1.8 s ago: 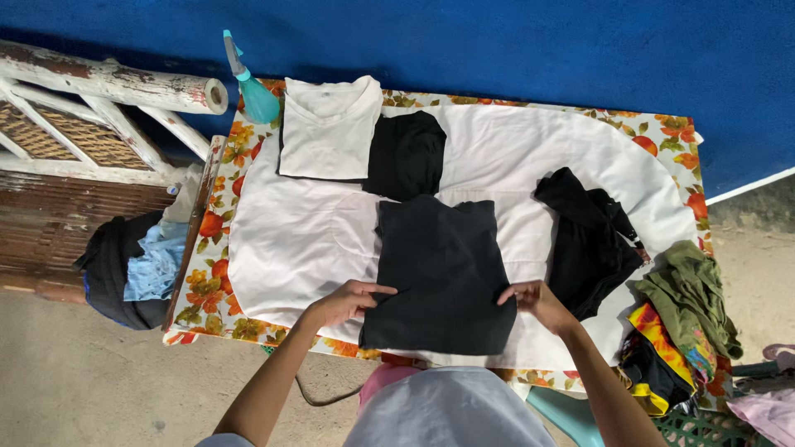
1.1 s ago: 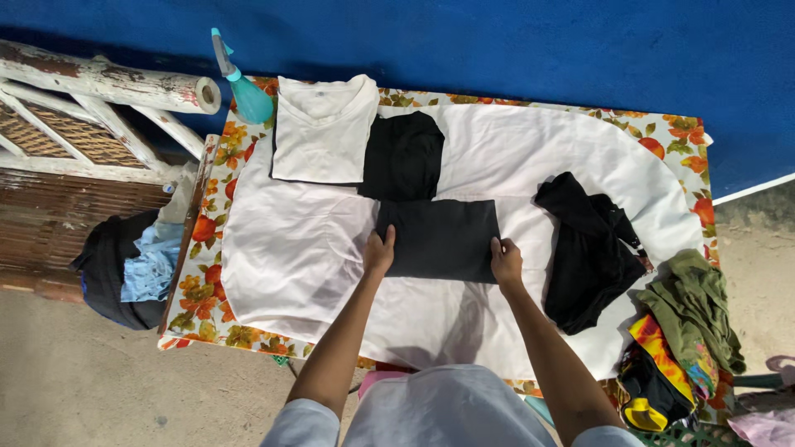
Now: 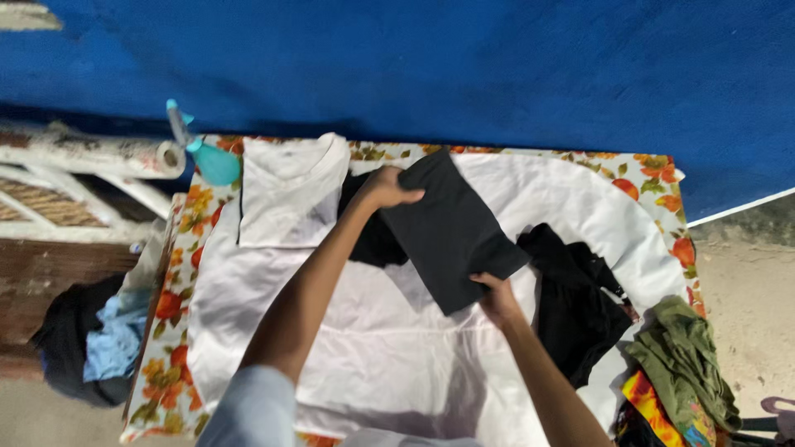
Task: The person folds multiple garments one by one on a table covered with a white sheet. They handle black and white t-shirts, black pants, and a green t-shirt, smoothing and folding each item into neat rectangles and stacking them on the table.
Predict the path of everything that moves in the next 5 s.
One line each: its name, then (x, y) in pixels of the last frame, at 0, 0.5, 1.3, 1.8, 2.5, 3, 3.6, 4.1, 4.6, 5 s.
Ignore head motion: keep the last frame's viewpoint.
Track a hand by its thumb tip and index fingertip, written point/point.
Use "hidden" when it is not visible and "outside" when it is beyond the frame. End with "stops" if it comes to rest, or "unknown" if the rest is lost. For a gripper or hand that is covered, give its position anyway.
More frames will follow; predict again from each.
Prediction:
dark gray pants: (451, 231) (463, 213) (462, 222) stops
black graphic t-shirt: (575, 303) (575, 303) (590, 310) (458, 343) (389, 314) (380, 326) (344, 315) (344, 319) (363, 312) (397, 337)
left hand: (421, 200)/(406, 175) (462, 243)/(463, 200) (459, 279)/(451, 243) (433, 304)/(428, 273) (278, 243)/(289, 246) (260, 240)/(269, 252) (222, 252)/(228, 255) (230, 261)/(221, 248) (272, 250)/(265, 236) (383, 278)/(378, 259)
right hand: (475, 278)/(475, 263) (446, 272)/(451, 260) (556, 280)/(565, 267) (449, 300)/(467, 291) (465, 263)/(476, 276) (436, 258)/(457, 280) (407, 265)/(389, 239) (392, 251)/(391, 238) (398, 236)/(398, 229) (411, 249)/(408, 242)

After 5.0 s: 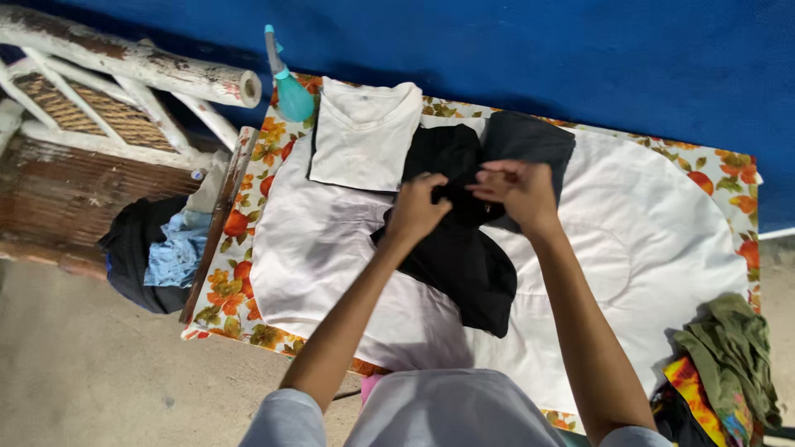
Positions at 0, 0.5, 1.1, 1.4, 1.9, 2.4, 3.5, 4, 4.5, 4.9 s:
black graphic t-shirt: (457, 255) (461, 252) (448, 246) (459, 219) (492, 239) (493, 237) (477, 225) (479, 235) (474, 241) (483, 247)
left hand: (446, 203)/(444, 185) (389, 266)/(398, 250) (479, 135)/(470, 111) (426, 110)/(409, 92) (400, 186)/(397, 175) (369, 172)/(377, 143) (364, 217)/(363, 223) (397, 258)/(395, 261) (382, 229)/(374, 233) (391, 237)/(375, 244)
right hand: (485, 172)/(482, 167) (556, 193)/(556, 188) (446, 258)/(472, 229) (516, 234)/(521, 222) (612, 238)/(611, 228) (620, 205)/(641, 173) (544, 282)/(548, 279) (552, 277)/(552, 285) (566, 268)/(560, 272) (585, 265)/(575, 271)

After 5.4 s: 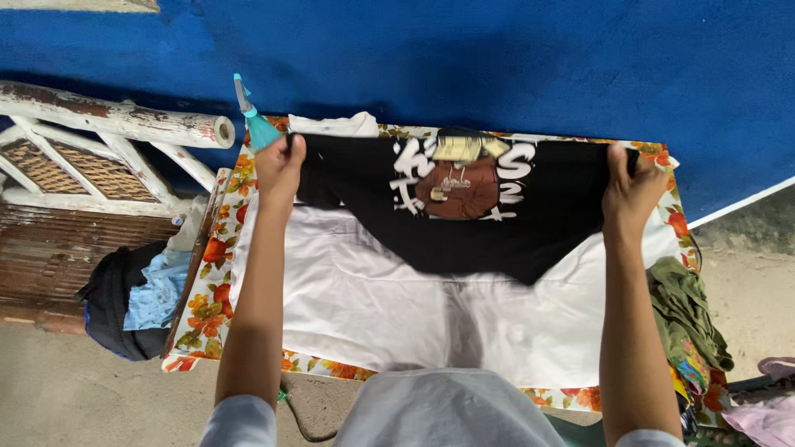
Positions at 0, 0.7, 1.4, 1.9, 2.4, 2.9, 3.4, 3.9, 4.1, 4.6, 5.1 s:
black graphic t-shirt: (457, 192) (453, 201) (436, 244) (437, 232) (410, 217) (432, 207) (448, 265) (447, 285) (449, 285) (452, 283) (459, 275)
left hand: (304, 136)/(306, 151) (301, 158)/(297, 156) (435, 157)/(431, 149) (447, 158)/(435, 150) (369, 139)/(361, 141) (382, 147)/(367, 139) (391, 323)/(396, 315) (400, 282)/(381, 269) (407, 273)/(391, 257) (402, 265)/(402, 250) (441, 289)/(448, 277)
right hand: (612, 145)/(614, 178) (609, 154)/(611, 162) (500, 147)/(485, 157) (452, 181)/(459, 178) (475, 273)/(483, 244) (503, 185)/(519, 170) (484, 337)/(474, 329) (442, 244)/(445, 224) (448, 227)/(459, 219) (455, 227)/(457, 222) (507, 214)/(507, 205)

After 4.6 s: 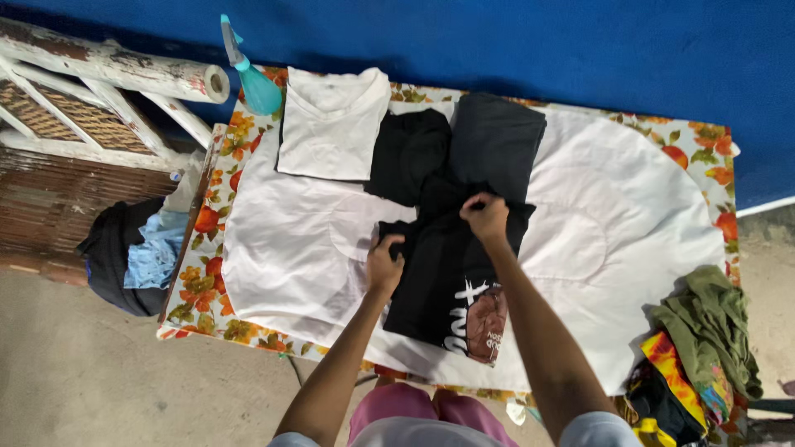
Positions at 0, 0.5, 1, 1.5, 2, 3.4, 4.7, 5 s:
black graphic t-shirt: (456, 276) (466, 272) (455, 277) (453, 268) (460, 264) (451, 264) (581, 159) (559, 162)
left hand: (402, 254)/(402, 237) (443, 281)/(453, 269) (398, 316)/(387, 327) (378, 301)/(395, 276) (391, 288)/(421, 286) (389, 253)/(389, 258) (554, 139)/(547, 139) (539, 143)/(513, 122)
right hand: (464, 211)/(467, 206) (525, 205)/(526, 196) (442, 199)/(436, 180) (509, 263)/(505, 241) (503, 318)/(490, 301) (495, 274)/(504, 286) (555, 203)/(560, 208) (544, 205)/(545, 207)

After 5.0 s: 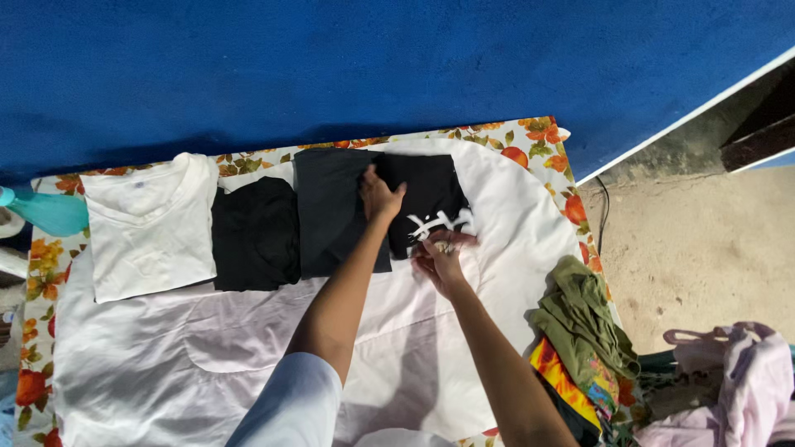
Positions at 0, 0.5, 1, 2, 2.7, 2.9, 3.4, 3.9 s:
olive green t-shirt: (584, 320) (584, 320) (574, 308) (312, 315) (310, 337) (301, 342) (300, 352) (301, 337)
left hand: (407, 180)/(377, 163) (417, 238)/(404, 193) (433, 286)/(418, 246) (260, 319)/(242, 276) (295, 376)/(290, 337) (297, 388)/(293, 348) (299, 373)/(296, 343) (240, 334)/(236, 332)
right hand: (429, 240)/(432, 240) (430, 256)/(431, 259) (552, 319)/(597, 307) (390, 298)/(400, 284) (282, 339)/(294, 310) (307, 336)/(315, 321) (322, 362)/(321, 354) (408, 341)/(414, 344)

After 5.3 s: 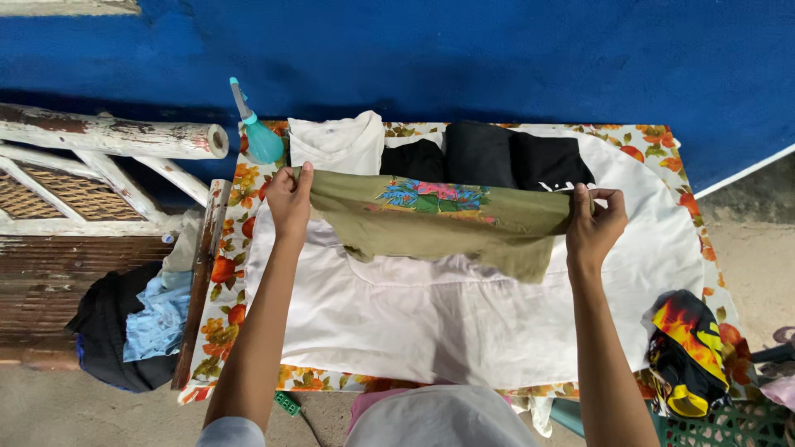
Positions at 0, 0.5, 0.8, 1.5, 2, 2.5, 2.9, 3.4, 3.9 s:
olive green t-shirt: (435, 221) (433, 211) (428, 212) (431, 206) (425, 261) (422, 250) (421, 238) (432, 261) (429, 230)
left hand: (308, 163)/(307, 182) (306, 180)/(307, 180) (295, 173)/(299, 179) (295, 230)/(300, 234) (323, 303)/(323, 295) (375, 321)/(374, 276) (336, 279)/(335, 275) (407, 200)/(405, 192) (426, 188)/(415, 184)
right hand: (582, 185)/(588, 198) (573, 165)/(572, 183) (558, 156)/(566, 168) (576, 219)/(575, 216) (531, 304)/(526, 294) (533, 246)/(535, 241) (558, 225)/(555, 224) (490, 173)/(495, 175) (431, 176)/(446, 178)

